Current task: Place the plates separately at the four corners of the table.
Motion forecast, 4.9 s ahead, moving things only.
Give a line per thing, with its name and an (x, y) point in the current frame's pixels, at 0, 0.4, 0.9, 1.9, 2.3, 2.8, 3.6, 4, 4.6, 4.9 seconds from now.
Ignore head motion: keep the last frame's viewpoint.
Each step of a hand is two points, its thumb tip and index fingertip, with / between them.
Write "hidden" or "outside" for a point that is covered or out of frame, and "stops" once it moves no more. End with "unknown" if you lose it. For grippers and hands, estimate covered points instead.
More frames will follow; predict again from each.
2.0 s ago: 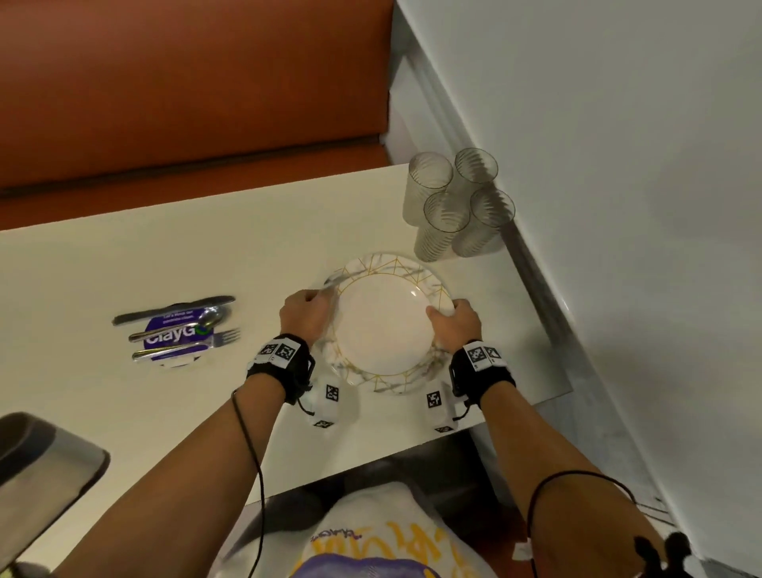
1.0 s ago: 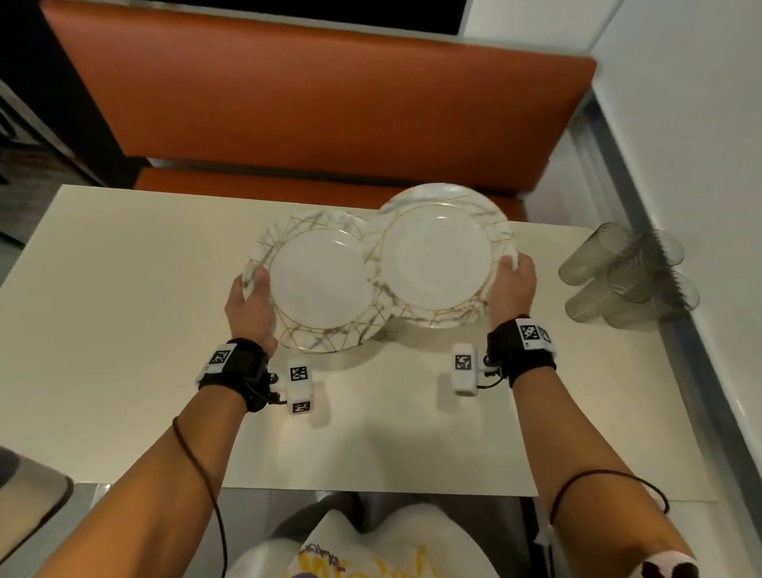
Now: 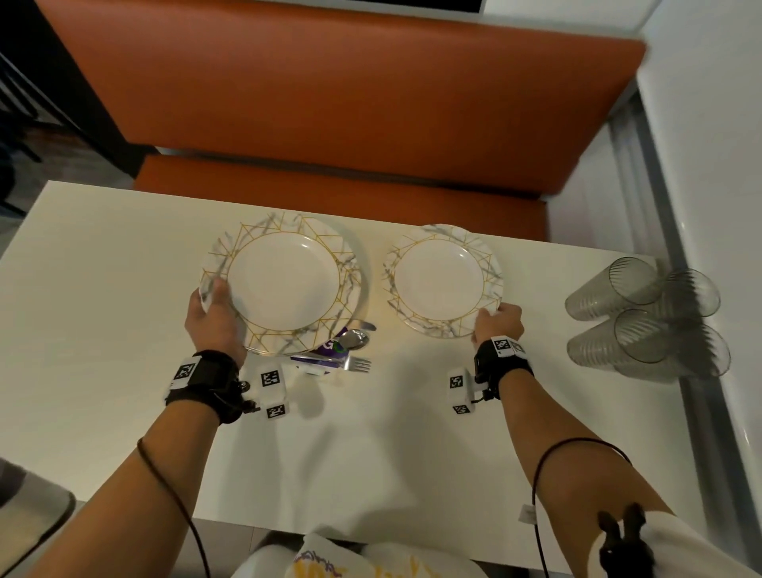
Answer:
white plate with marbled gold rim: (282, 282) (303, 283) (335, 330) (435, 463) (433, 466) (438, 469) (320, 478) stops
white plate with marbled gold rim: hidden hidden hidden (249, 375) (249, 377) (253, 383) (223, 416) (172, 387) (232, 253) (223, 251)
left hand: (225, 280)/(220, 278) (246, 278)/(246, 276) (285, 300)/(283, 300) (151, 381)/(165, 376) (156, 386)/(166, 380) (163, 390)/(184, 385) (103, 408)/(147, 405) (9, 398)/(70, 396) outside/(30, 372) outside/(23, 371)
right hand: (483, 313)/(495, 311) (488, 309)/(502, 308) (393, 299)/(414, 280) (499, 493)/(507, 484) (489, 497)/(508, 493) (493, 501)/(510, 496) (300, 410)/(310, 391) (234, 350)/(245, 349) (277, 261)/(280, 256) (273, 269)/(276, 268)

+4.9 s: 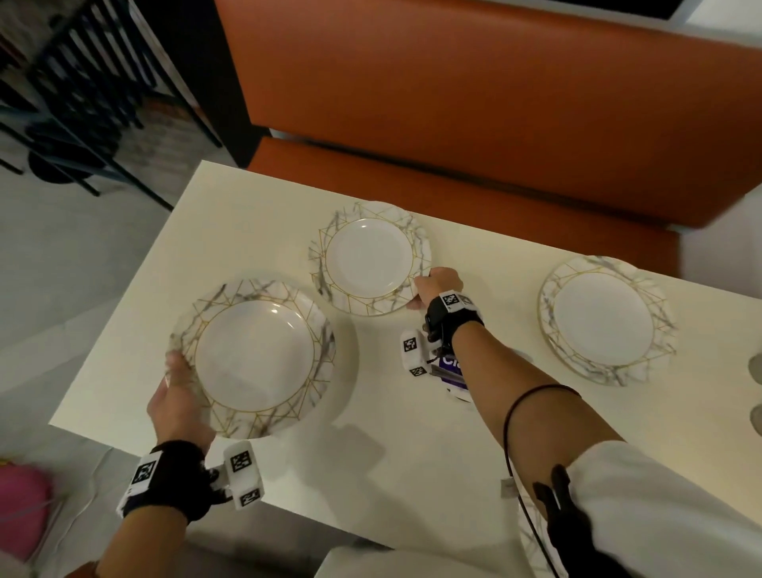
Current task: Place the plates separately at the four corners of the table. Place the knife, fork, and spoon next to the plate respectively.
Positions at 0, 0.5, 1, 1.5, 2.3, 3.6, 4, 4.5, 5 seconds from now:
white plate with marbled gold rim: (252, 356) (259, 357) (293, 370) (308, 423) stops
silver table knife: (490, 330) (490, 330) (490, 330) (490, 330) (490, 330) hidden (467, 343) (466, 344) (458, 304)
left hand: (176, 352)/(202, 364) (178, 354)/(200, 364) (219, 361)/(237, 364) (251, 400)/(248, 386) (240, 405)/(249, 383) (467, 334)/(472, 328) (471, 345)/(474, 340) (474, 346)/(470, 344) (460, 314)/(462, 312)
right hand: (421, 284)/(423, 284) (419, 284)/(419, 290) (357, 330)/(361, 321) (373, 433)/(385, 414) (371, 451)/(379, 430) (504, 347)/(504, 335) (495, 347)/(496, 342) (495, 345)/(496, 340) (510, 294)/(527, 269)

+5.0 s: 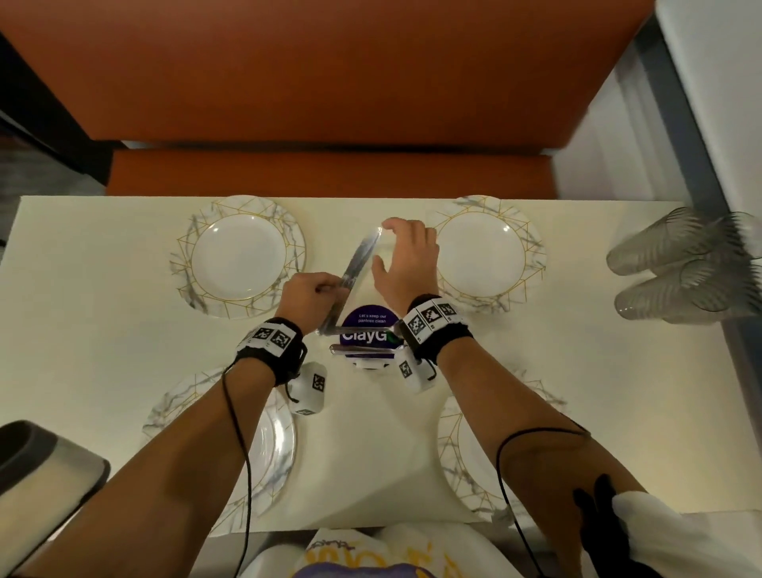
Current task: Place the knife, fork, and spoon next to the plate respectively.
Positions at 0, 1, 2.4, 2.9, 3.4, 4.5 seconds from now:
silver table knife: hidden (314, 438) (313, 469) stops
silver table knife: hidden hidden hidden (339, 432) (559, 413) (600, 452)
silver table knife: (351, 278) (244, 411) (250, 419) (338, 415) (500, 393) (517, 401)
left hand: (340, 290)/(343, 287) (246, 429)/(248, 423) (250, 437)/(250, 432) (334, 430)/(338, 428) (505, 409)/(505, 405) (524, 418)/(523, 411)
right hand: (377, 257)/(385, 229) (321, 423)/(323, 427) (317, 435)/(311, 412) (340, 405)/(342, 402) (555, 392)/(541, 385) (600, 435)/(587, 403)

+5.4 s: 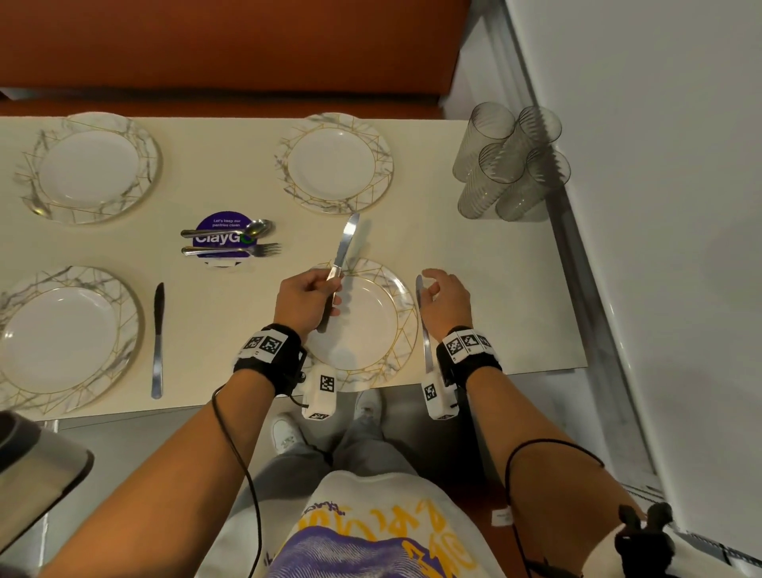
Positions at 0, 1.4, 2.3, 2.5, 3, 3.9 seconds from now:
silver table knife: (424, 322) (406, 310) stops
silver table knife: hidden (214, 170) (261, 165) (263, 171) (264, 168) (264, 163)
silver table knife: (338, 269) (208, 169) (302, 137) (301, 137) (305, 143) (212, 140)
left hand: (335, 281)/(341, 278) (210, 185)/(216, 172) (253, 169)/(257, 167) (260, 172)/(254, 161) (260, 167)/(258, 147) (202, 141)/(209, 139)
right hand: (428, 287)/(424, 272) (231, 217)/(233, 209) (318, 183)/(314, 175) (317, 183)/(313, 175) (321, 191)/(317, 181) (233, 185)/(232, 176)

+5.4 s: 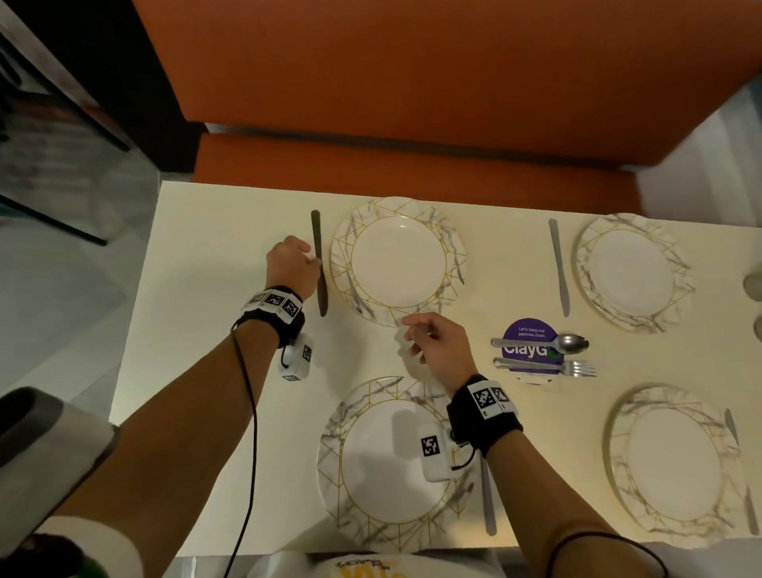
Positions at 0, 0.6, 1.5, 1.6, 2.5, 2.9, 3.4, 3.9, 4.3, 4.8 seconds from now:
silver table knife: (319, 262) (317, 255) (314, 246) stops
silver spoon: hidden hidden hidden hidden hidden hidden hidden (526, 404) (523, 445) (512, 466)
bunch of silver spoons: (543, 343) (543, 343) (543, 343) (543, 343) (538, 341) (548, 317) (537, 348) (495, 399) (463, 406) (459, 411)
left hand: (317, 259)/(309, 251) (315, 261)/(313, 236) (332, 261)/(339, 244) (352, 265)/(362, 252) (537, 345)/(536, 340) (546, 334)/(549, 331) (548, 371)/(551, 366) (514, 426)/(519, 422) (476, 434)/(482, 427) (473, 437)/(477, 431)
right hand: (418, 329)/(405, 325) (427, 329)/(415, 325) (461, 328)/(449, 324) (473, 325)/(461, 319) (576, 346)/(576, 344) (600, 317)/(597, 316) (584, 332)/(583, 322) (525, 406)/(527, 398) (523, 433)/(525, 433) (505, 452)/(522, 452)

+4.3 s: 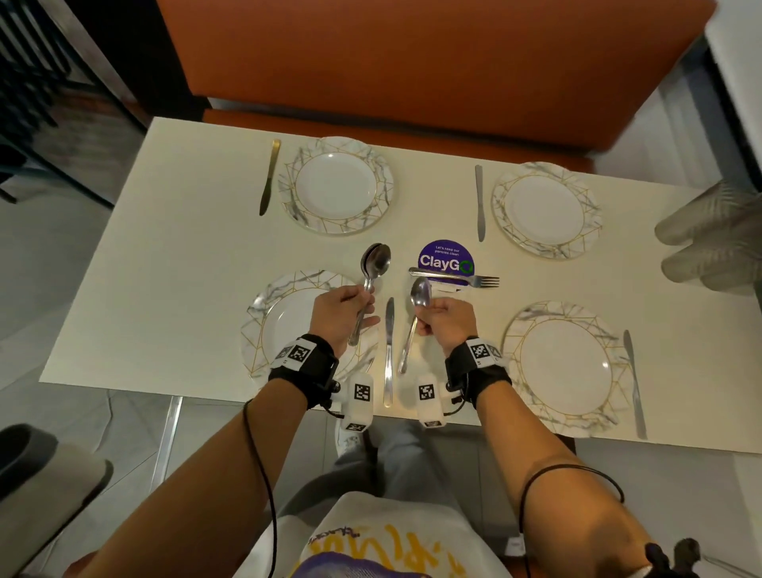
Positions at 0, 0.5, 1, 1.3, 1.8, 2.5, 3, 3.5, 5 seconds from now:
silver spoon: (413, 322) (410, 349) (406, 355) stops
silver spoon: hidden hidden hidden hidden hidden (620, 322) (693, 384) (690, 388) (703, 393)
bunch of silver spoons: (368, 290) (365, 295) (363, 296) (362, 296) (383, 294) (544, 317) (584, 333) (579, 332) (514, 281)
left hand: (365, 296)/(373, 295) (364, 301)/(370, 300) (360, 303)/(367, 301) (361, 302)/(367, 301) (385, 299)/(390, 306) (551, 322)/(546, 323) (589, 339)/(594, 340) (583, 336)/(589, 336) (504, 283)/(496, 276)
right hand: (414, 312)/(417, 313) (406, 339)/(420, 338) (400, 347)/(416, 336) (401, 346)/(416, 335) (425, 314)/(421, 309) (587, 312)/(586, 314) (664, 374)/(652, 375) (657, 376)/(655, 381) (554, 284)/(550, 279)

